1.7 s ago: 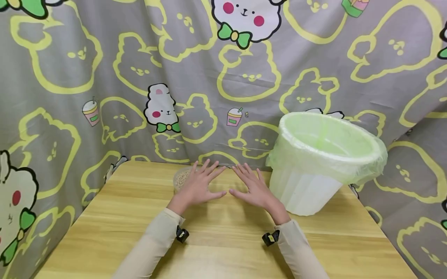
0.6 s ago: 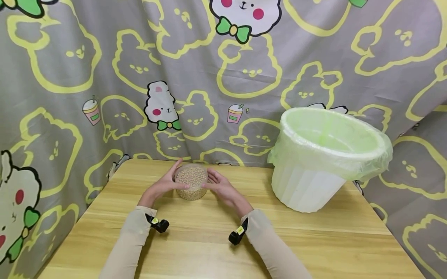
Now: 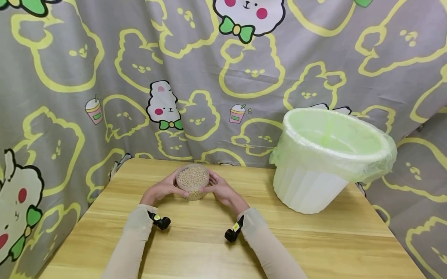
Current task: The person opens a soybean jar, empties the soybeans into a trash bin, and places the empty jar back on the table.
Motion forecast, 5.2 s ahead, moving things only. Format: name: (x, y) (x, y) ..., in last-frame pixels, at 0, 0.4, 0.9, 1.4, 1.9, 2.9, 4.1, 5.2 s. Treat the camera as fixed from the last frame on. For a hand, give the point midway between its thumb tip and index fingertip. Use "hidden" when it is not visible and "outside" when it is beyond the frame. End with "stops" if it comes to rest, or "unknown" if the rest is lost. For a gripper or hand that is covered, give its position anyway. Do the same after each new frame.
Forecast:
clear plastic soybean jar: (193, 183) (192, 182) (204, 179) (230, 172) (236, 168) (236, 164) (237, 163) (237, 174)
round clear plastic lid: (193, 177) (192, 177) (205, 173) (230, 166) (236, 162) (236, 159) (237, 157) (237, 166)
left hand: (188, 180) (187, 181) (199, 176) (225, 169) (232, 165) (235, 163) (237, 163) (238, 172)
right hand: (203, 180) (201, 180) (213, 178) (239, 171) (248, 168) (241, 160) (244, 157) (242, 165)

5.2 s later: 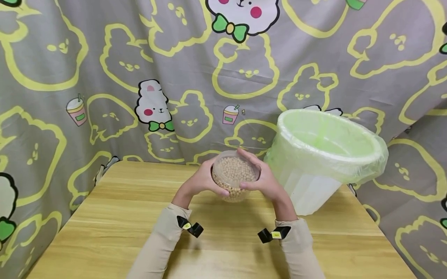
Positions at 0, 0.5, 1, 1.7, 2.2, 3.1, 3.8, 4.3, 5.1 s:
clear plastic soybean jar: (233, 178) (234, 171) (213, 161) (197, 152) (198, 152) (201, 154) stops
round clear plastic lid: (235, 170) (237, 165) (248, 160) (239, 176) (240, 195) (246, 204) (244, 206) (245, 206) (248, 207)
left hand: (232, 175) (233, 171) (213, 158) (195, 149) (196, 150) (199, 152) unknown
right hand: (237, 167) (238, 165) (247, 161) (239, 176) (240, 193) (248, 202) (245, 208) (245, 206) (274, 147)

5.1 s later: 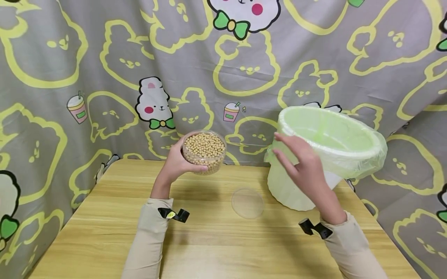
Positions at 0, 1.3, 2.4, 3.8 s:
clear plastic soybean jar: (204, 152) (225, 150) (268, 107) (279, 104)
left hand: (202, 150) (224, 147) (270, 102) (282, 100)
right hand: (276, 143) (313, 141) stops

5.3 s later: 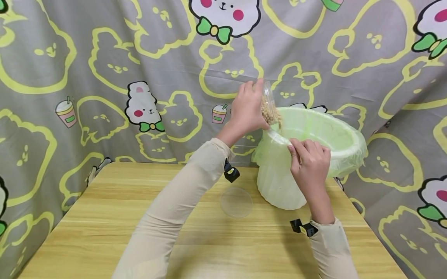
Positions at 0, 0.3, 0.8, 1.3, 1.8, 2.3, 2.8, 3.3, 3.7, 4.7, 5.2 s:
clear plastic soybean jar: (264, 105) (264, 105) (265, 105) (266, 104) (268, 104) (268, 104) (270, 104) (272, 104) (274, 104) stops
left hand: (268, 103) (267, 102) (270, 103) (270, 104) (271, 104) (272, 104) (273, 104) (274, 102) (277, 103) (277, 102) (276, 99)

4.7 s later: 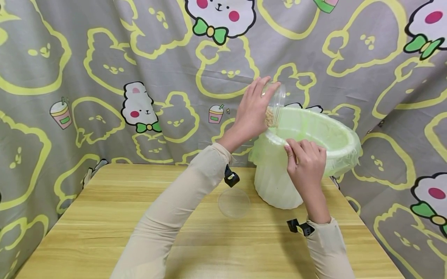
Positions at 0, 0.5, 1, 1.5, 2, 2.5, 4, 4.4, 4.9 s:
clear plastic soybean jar: (272, 105) (273, 105) (275, 105) (277, 106) (277, 106) (279, 106) (285, 106) (288, 107) (290, 112)
left hand: (273, 102) (272, 99) (275, 100) (276, 100) (277, 100) (278, 101) (285, 102) (287, 103) (290, 106)

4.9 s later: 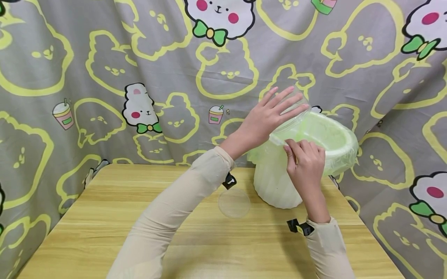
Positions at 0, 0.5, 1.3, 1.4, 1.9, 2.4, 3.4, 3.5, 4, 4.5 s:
clear plastic soybean jar: (288, 112) (290, 109) (289, 104) (289, 103) (283, 102) (259, 111) (184, 135) (179, 138) (168, 149) (159, 150)
left hand: (289, 106) (286, 105) (285, 99) (285, 99) (278, 97) (256, 111) (180, 136) (173, 139) (161, 149) (152, 150)

